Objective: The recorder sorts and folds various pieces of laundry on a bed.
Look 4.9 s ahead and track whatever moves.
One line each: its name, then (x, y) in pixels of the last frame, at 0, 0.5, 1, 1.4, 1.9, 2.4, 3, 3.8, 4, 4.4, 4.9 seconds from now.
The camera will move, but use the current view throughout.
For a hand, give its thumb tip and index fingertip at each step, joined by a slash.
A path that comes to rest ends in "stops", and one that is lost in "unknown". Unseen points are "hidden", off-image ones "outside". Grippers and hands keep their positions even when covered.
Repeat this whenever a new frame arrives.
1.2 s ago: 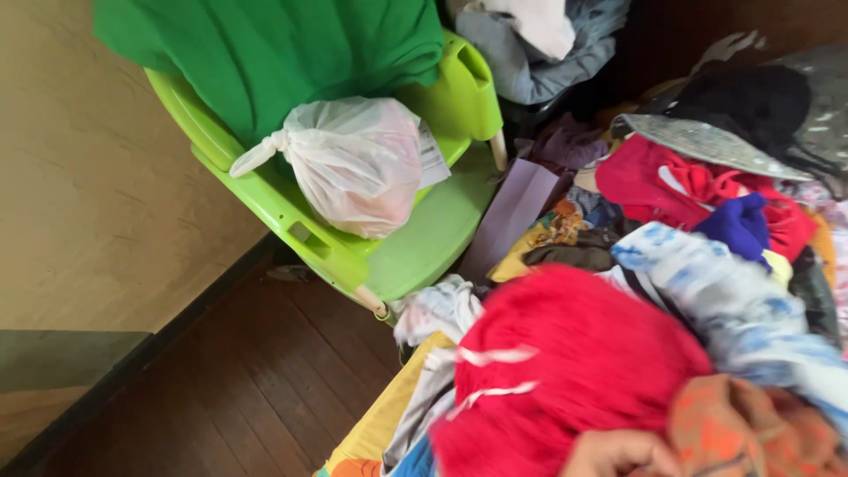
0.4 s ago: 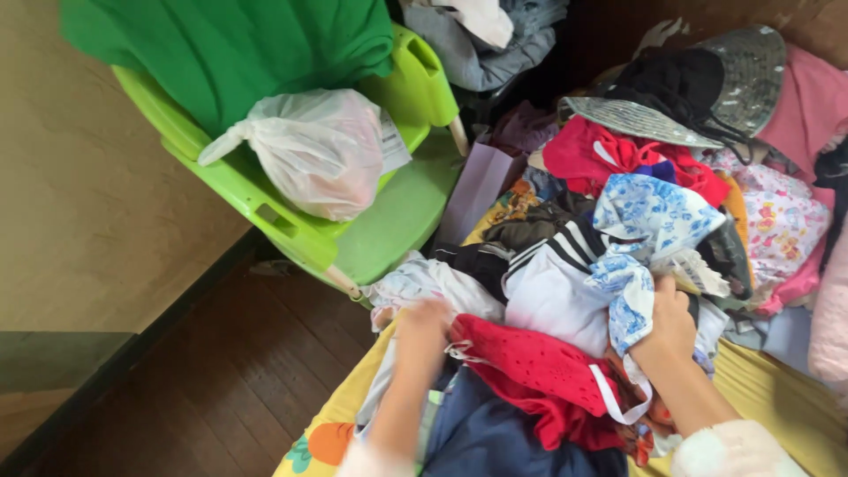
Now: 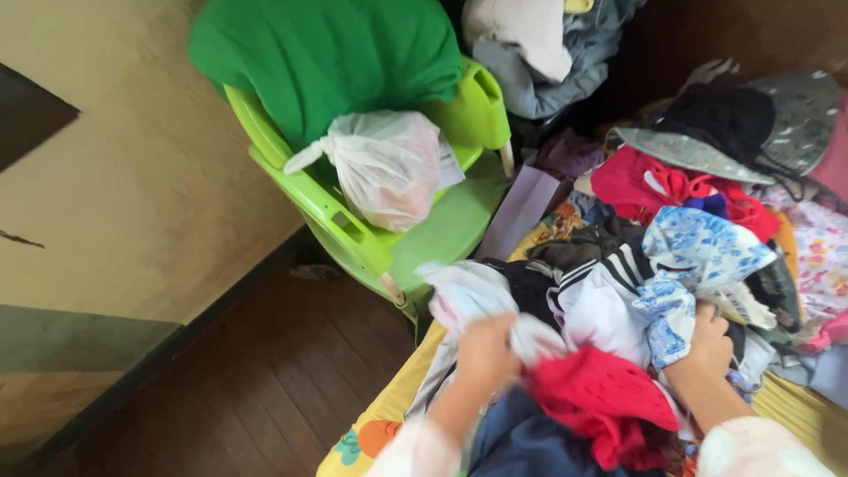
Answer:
white garment with pink patches: (480, 305) (654, 454) outside hidden hidden hidden hidden outside outside hidden hidden
red drawstring shorts: (603, 400) (687, 429) outside outside stops
blue and white floral garment: (696, 265) (714, 292) stops
orange patterned garment: (662, 420) (642, 421) (622, 421) stops
right hand: (663, 330)/(691, 309) (750, 377)/(796, 348) unknown

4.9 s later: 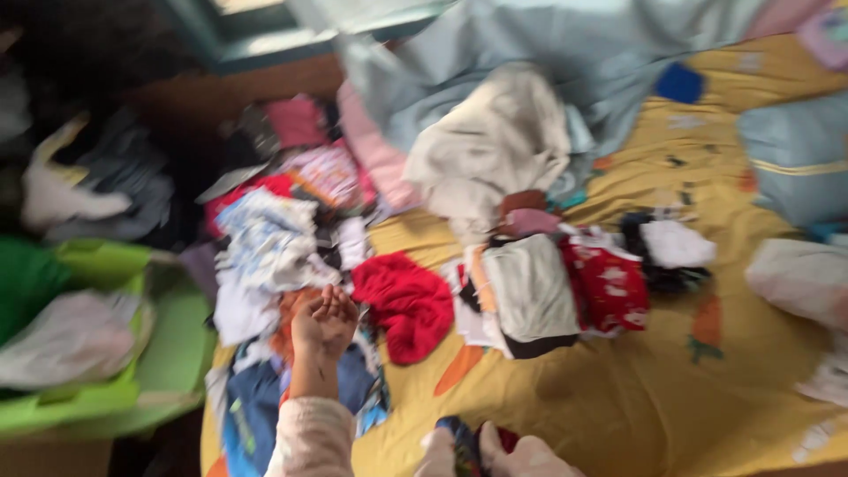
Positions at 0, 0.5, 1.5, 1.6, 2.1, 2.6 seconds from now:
red drawstring shorts: (404, 305) (404, 305) (374, 353) (396, 342) (472, 305) (659, 310)
left hand: (323, 298)/(330, 285) (297, 368)/(305, 357) (364, 362)/(398, 325) (366, 361)/(393, 312) (494, 267)/(504, 255) (545, 271)/(564, 276)
right hand: (764, 317)/(735, 318) (405, 346)/(406, 344) (443, 317)/(438, 299) (448, 325)/(454, 304) (496, 309)/(497, 283) (686, 290)/(672, 277)

